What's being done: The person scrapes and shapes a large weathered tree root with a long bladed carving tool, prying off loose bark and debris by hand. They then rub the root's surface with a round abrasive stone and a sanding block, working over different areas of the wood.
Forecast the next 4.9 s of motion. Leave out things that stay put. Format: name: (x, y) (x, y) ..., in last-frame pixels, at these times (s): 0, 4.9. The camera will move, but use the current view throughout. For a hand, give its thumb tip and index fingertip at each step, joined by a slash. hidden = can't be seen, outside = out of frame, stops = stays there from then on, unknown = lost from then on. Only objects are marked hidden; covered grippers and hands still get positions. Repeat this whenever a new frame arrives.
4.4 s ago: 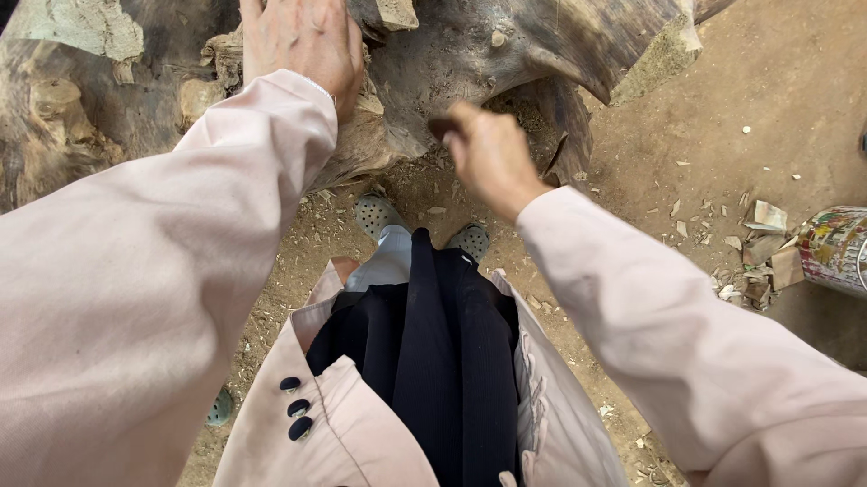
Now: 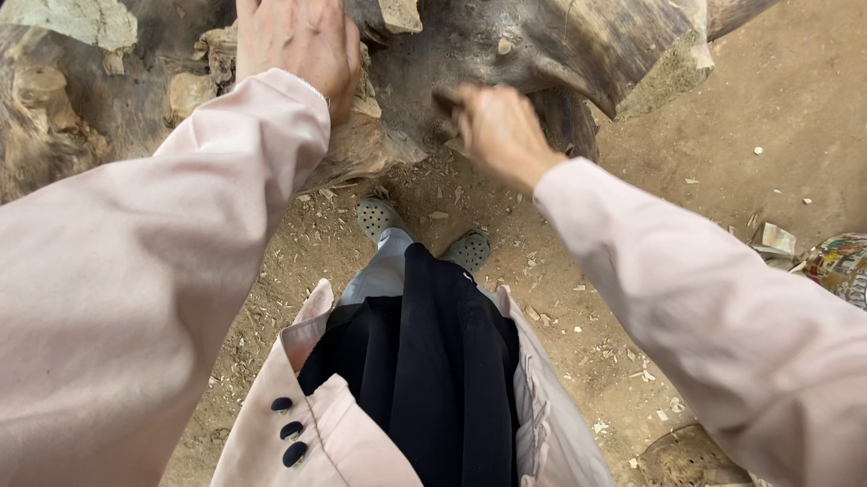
left hand: (337, 15)/(333, 0) (352, 39)/(349, 51)
right hand: (471, 116)/(459, 106) (509, 7)/(474, 4)

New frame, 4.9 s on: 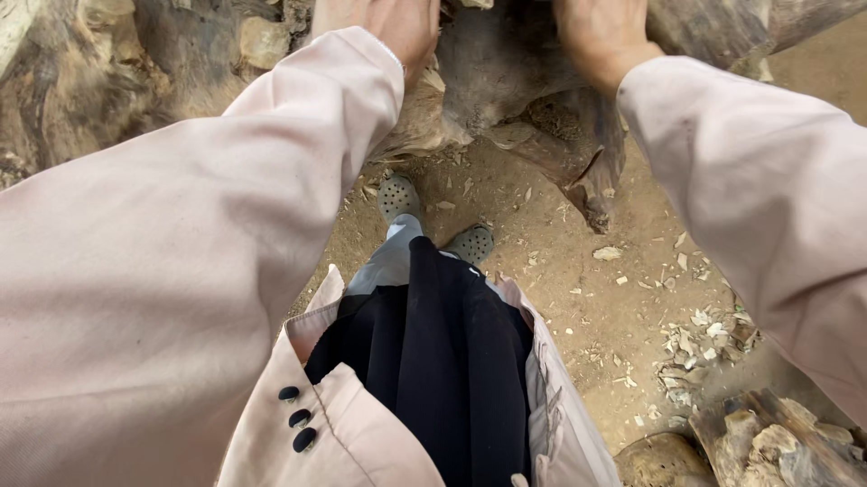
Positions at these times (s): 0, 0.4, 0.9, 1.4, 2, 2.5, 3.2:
round reddish-brown sanding disc: hidden hidden hidden (439, 47) (477, 77) (481, 106) (455, 74)
left hand: (414, 15)/(408, 27) (412, 16)/(404, 32) (417, 15)/(408, 30) (417, 18)/(406, 33) (412, 9)/(400, 24) outside outside
right hand: (568, 3)/outside (502, 15)/(491, 16) (507, 25)/outside (465, 42)/(461, 38) (494, 88)/(480, 76) (505, 110)/(492, 96) (474, 71)/(464, 58)

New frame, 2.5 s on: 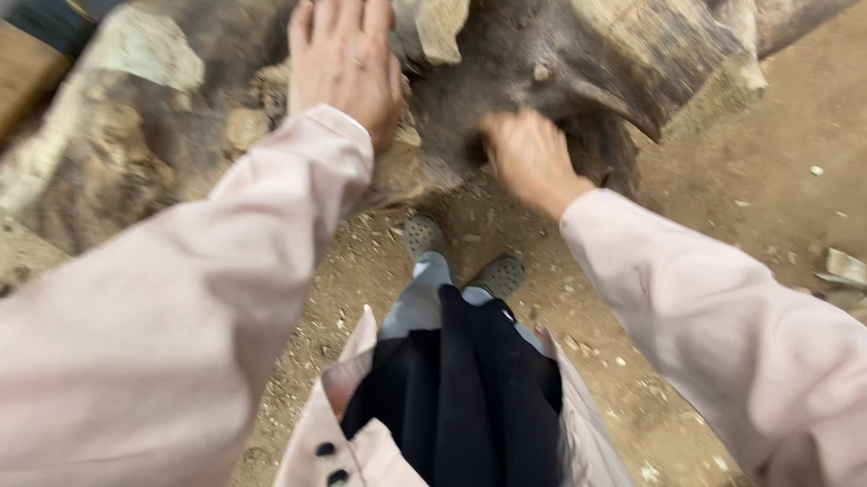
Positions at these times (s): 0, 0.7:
round reddish-brown sanding disc: (477, 141) (445, 116)
right hand: (500, 142)/(486, 131) (462, 111)/(453, 100)

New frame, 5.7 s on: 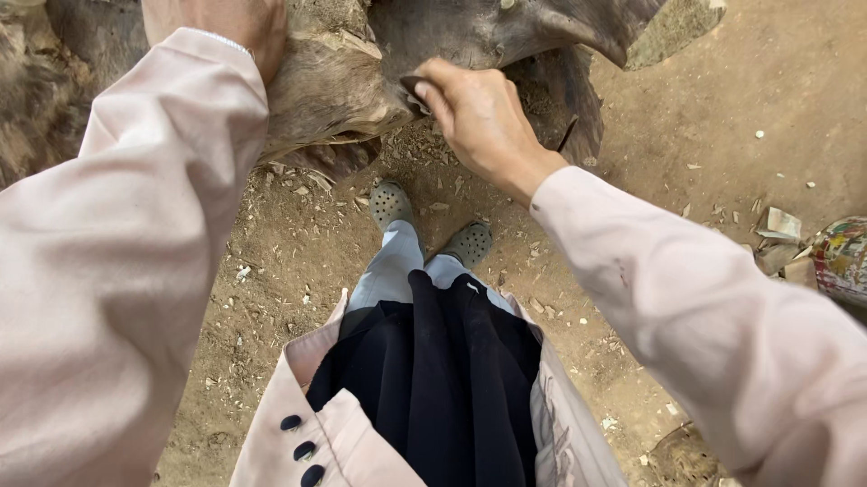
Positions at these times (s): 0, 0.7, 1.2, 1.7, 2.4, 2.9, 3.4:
round reddish-brown sanding disc: (415, 88) (443, 97) (400, 88) (409, 100) (403, 75) (388, 85) (435, 111)
right hand: (407, 69)/(398, 60) (425, 71)/(420, 74) (412, 80)/(410, 87) (412, 102)/(415, 107) (403, 89)/(408, 95) (404, 86)/(410, 88) (416, 71)/(409, 71)

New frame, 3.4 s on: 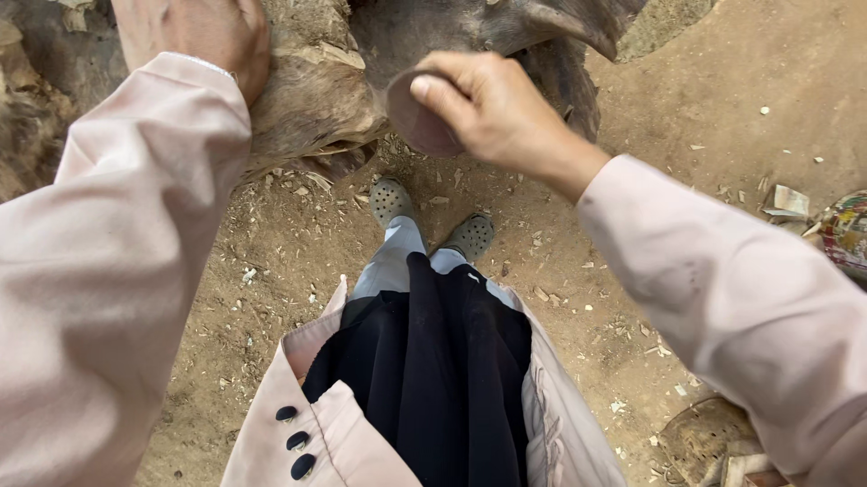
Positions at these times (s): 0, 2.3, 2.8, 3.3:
round reddish-brown sanding disc: (424, 112) (413, 49) (430, 91) (453, 57)
right hand: (402, 74)/(395, 73) (404, 50)/(396, 44) (427, 65)/(423, 64) (443, 50)/(439, 46)

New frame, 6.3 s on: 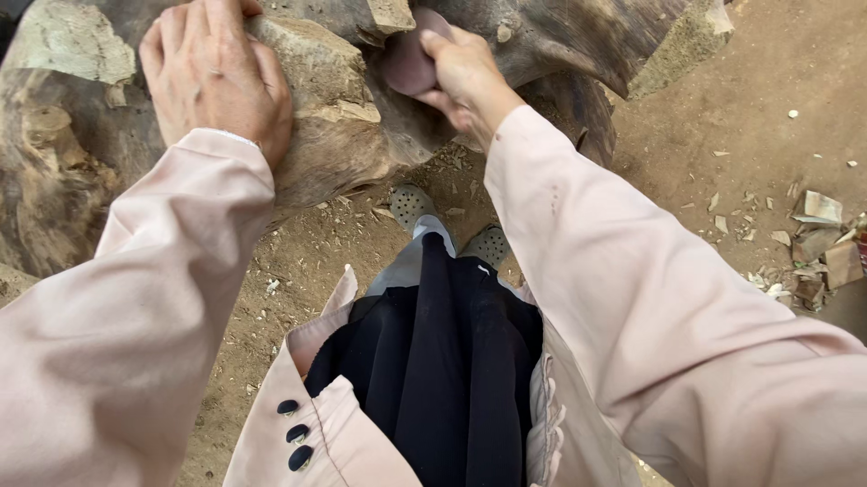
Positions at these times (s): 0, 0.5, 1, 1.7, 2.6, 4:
round reddish-brown sanding disc: (412, 54) (435, 2) (455, 4) hidden (440, 23) hidden
left hand: (235, 58)/(239, 18) (240, 54)/(243, 22) (249, 54)/(250, 23) (262, 45)/(256, 14) (267, 48)/(260, 14) (343, 15)/(329, 2)
right hand: (440, 36)/(433, 31) outside outside (435, 14)/(448, 15) outside/(448, 19) outside

